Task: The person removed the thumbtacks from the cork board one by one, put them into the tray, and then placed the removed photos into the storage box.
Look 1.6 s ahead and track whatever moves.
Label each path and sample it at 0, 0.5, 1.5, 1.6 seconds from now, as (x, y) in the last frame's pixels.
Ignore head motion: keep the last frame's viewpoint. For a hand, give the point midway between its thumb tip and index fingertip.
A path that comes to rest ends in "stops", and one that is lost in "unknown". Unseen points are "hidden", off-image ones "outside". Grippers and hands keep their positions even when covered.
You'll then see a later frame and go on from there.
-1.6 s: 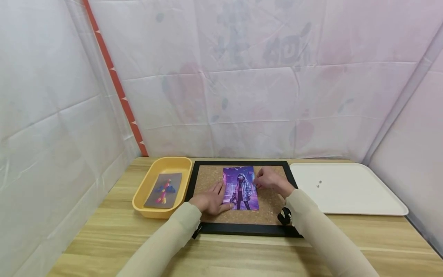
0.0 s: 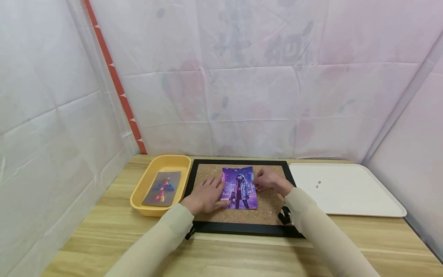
left hand: (232, 194) (224, 193) (208, 196) (207, 197)

